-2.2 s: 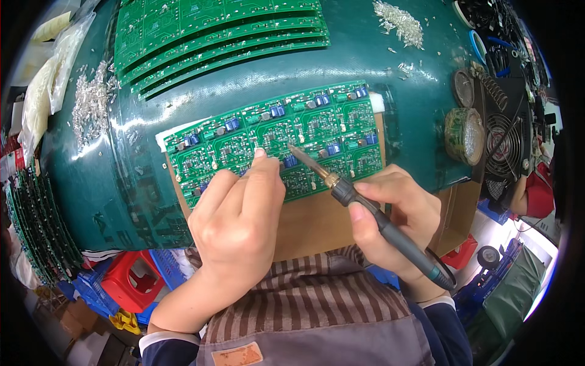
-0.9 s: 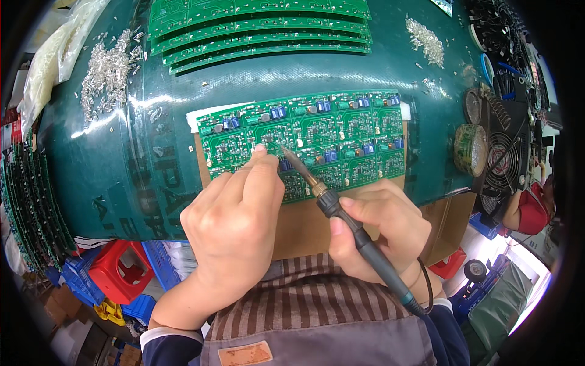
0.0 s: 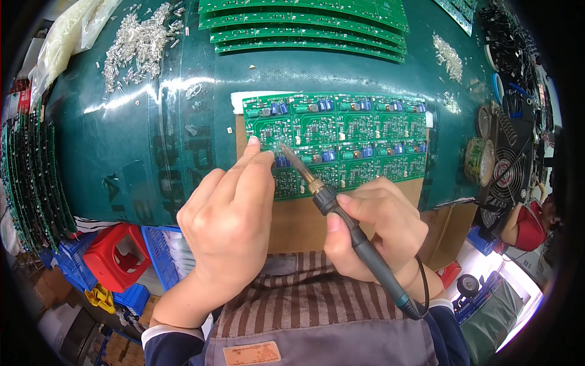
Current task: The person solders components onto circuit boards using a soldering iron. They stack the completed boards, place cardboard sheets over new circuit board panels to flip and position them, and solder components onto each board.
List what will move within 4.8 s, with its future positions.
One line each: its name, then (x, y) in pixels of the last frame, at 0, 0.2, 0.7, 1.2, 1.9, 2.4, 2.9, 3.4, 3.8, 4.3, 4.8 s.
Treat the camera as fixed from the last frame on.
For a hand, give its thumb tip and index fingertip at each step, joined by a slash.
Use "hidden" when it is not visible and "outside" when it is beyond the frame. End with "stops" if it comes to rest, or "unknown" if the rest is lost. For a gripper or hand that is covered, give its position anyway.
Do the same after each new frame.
soldering iron: (346, 223) (359, 231) (346, 261) (365, 258) (378, 253) (405, 241) (410, 245) (465, 219) (428, 232) (428, 232) (437, 231)
thin solder wire: (274, 156) (275, 167) (278, 196) (297, 193) (322, 189) (354, 186) (360, 187) (330, 206) (299, 225) (299, 226) (311, 220)
left hand: (257, 169)/(260, 160) (256, 170)/(262, 158) (261, 211)/(265, 198) (264, 209)/(270, 202) (296, 214)/(309, 192) (329, 203)/(343, 189) (325, 197)/(345, 183) (391, 150)/(405, 143) (366, 184)/(378, 184) (363, 184)/(379, 181) (364, 197)/(382, 181)
right hand: (332, 214)/(344, 200) (345, 227)/(361, 211) (337, 252)/(348, 246) (352, 252)/(366, 243) (366, 248)/(378, 240) (395, 240)/(408, 229) (401, 241)/(415, 229) (464, 211)/(473, 206) (417, 229)/(431, 218) (417, 230)/(430, 219) (429, 231)/(441, 220)

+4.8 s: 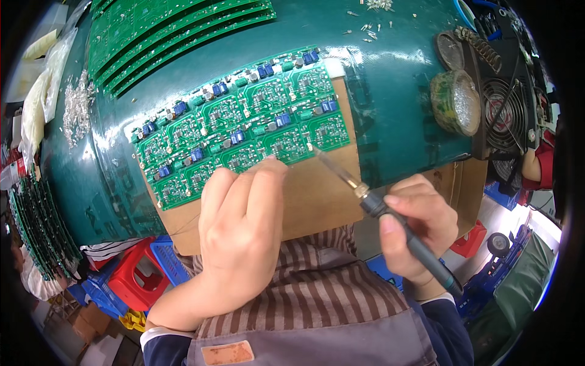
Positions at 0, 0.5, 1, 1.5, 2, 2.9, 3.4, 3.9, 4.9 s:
soldering iron: (386, 216) (400, 204) (408, 197) (306, 85) (403, 21) outside outside hidden hidden
green circuit board panel: (238, 126) (238, 126) (238, 126) (220, 137) (250, 69) outside outside hidden hidden
brown cardboard sheet: (250, 169) (250, 169) (250, 169) (250, 169) (254, 168) (237, 151) (236, 98) outside hidden
thin solder wire: (192, 223) (210, 224) (211, 221) hidden hidden hidden hidden hidden hidden
left hand: (269, 187)/(278, 165) (303, 156)/(310, 148) (303, 167)/(312, 151) (273, 228)/(273, 222) (181, 242)/(181, 204) (140, 169)/(136, 153) (153, 146)/(145, 141) (88, 113)/(89, 92) unknown
right hand: (376, 217)/(387, 201) (389, 205)/(402, 187) (404, 197)/(413, 177) (301, 160)/(304, 87) (355, 122)/(396, 55) outside unknown

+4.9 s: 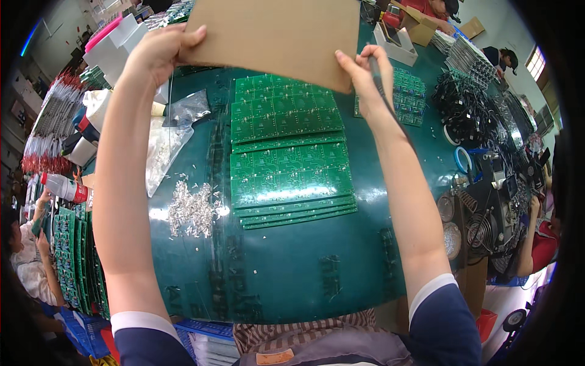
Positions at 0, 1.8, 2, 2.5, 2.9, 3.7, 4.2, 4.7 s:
soldering iron: (375, 69) (411, 123) (429, 207) (391, 266) (382, 279) (404, 255) (361, 306) (371, 306)
green circuit board panel: hidden hidden hidden (320, 273) (320, 276) (323, 257) stops
brown cardboard sheet: (274, 27) (299, 94) (325, 248) (323, 299) (322, 305) (327, 287) stops
left hand: (208, 34)/(204, 35) (228, 139)/(223, 121) (238, 273)/(235, 256) (250, 301)/(259, 292) (255, 318)/(264, 297) (261, 292)/(266, 280) (324, 337)/(335, 327) (317, 326)/(326, 314)
right hand: (337, 56)/(358, 57) (370, 120)/(397, 111) (417, 229)/(422, 212) (379, 286)/(384, 282) (384, 303)/(378, 292) (395, 272)/(397, 268) (322, 331)/(351, 321) (335, 325)/(362, 316)

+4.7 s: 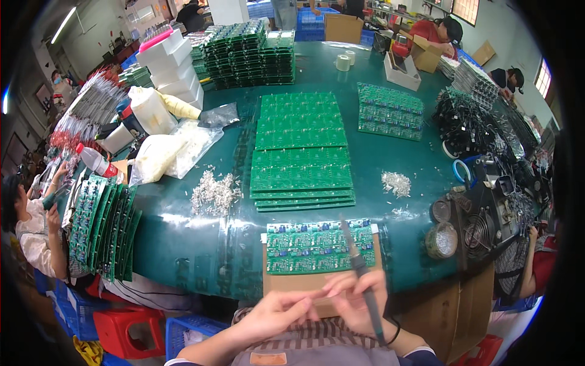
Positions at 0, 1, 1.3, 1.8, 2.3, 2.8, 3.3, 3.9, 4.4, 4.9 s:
soldering iron: (363, 279) (543, 227) (491, 242) (353, 293) (398, 265) (406, 274) (402, 268) (407, 265) (384, 273) (383, 274)
thin solder wire: (322, 295) (282, 324) (409, 301) (305, 317) (343, 266) (353, 254) (361, 244) (298, 272) (341, 248) (331, 249)
left hand: (312, 305)/(322, 298) (116, 327)/(113, 322) (96, 323)/(93, 316) (280, 335)/(283, 307) (310, 261)/(312, 255) (351, 250)/(353, 248) (352, 247)/(354, 244) (351, 252)/(355, 246) (333, 251)/(335, 247) (335, 252)/(339, 248)
right hand: (329, 298)/(354, 288) (534, 235)/(541, 234) (475, 248)/(494, 237) (314, 320)/(339, 313) (371, 272)/(392, 266) (400, 269)/(404, 256) (395, 270)/(400, 257) (401, 269)/(407, 256) (375, 275)/(383, 262) (375, 277)/(382, 265)

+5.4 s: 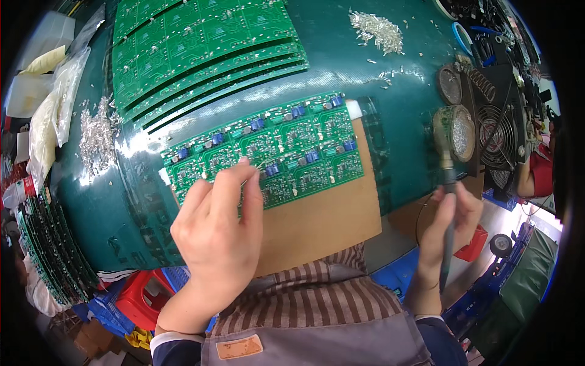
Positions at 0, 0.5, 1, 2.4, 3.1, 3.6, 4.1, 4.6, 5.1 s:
soldering iron: (450, 203) (347, 212) (342, 217) (258, 237) (279, 269) (269, 273) (316, 265) (310, 266) (465, 213)
thin solder wire: (258, 171) (263, 168) hidden (197, 188) (206, 224) (215, 222) (244, 216) (246, 212) (231, 219)
left hand: (252, 181)/(249, 174) (249, 179)/(250, 173) (241, 187)/(242, 174) (192, 207)/(184, 192) (200, 238)/(198, 231) (206, 238)/(205, 230) (230, 238)/(227, 218) (232, 236)/(234, 219) (215, 227)/(216, 223)
right hand: (446, 197)/(456, 186) (334, 212)/(342, 194) (333, 218)/(340, 199) (250, 233)/(248, 218) (276, 271)/(273, 260) (269, 273)/(266, 265) (314, 265)/(317, 255) (306, 263)/(307, 255) (468, 203)/(478, 197)

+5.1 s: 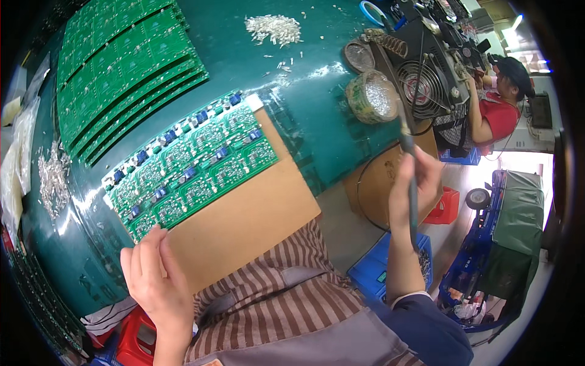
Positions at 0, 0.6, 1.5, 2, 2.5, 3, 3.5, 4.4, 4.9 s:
soldering iron: (409, 167) (290, 229) (311, 217) (311, 214) (340, 198) (338, 196) (410, 147) (277, 91) outside
green circuit board panel: (192, 167) (192, 167) (192, 167) (192, 167) (192, 167) (192, 167) (192, 167) (200, 148) outside
brown cardboard sheet: (224, 209) (224, 209) (224, 209) (224, 209) (224, 209) (224, 209) (224, 209) (222, 208) (194, 147)
thin solder wire: (172, 228) (202, 213) (165, 265) (169, 269) (188, 242) (196, 252) (194, 260) hidden hidden
left hand: (159, 238)/(159, 233) (193, 226)/(191, 221) (212, 217)/(209, 196) (223, 203)/(223, 187) (247, 190)/(249, 180) (251, 180)/(255, 170) (253, 195)/(256, 178) (178, 287)/(170, 250) (106, 209)/(97, 196)
right hand: (409, 156)/(418, 147) (288, 233)/(286, 216) (310, 222)/(312, 204) (306, 219)/(306, 201) (336, 202)/(338, 183) (335, 202)/(335, 185) (409, 137)/(410, 127) (266, 162)/(271, 115) outside

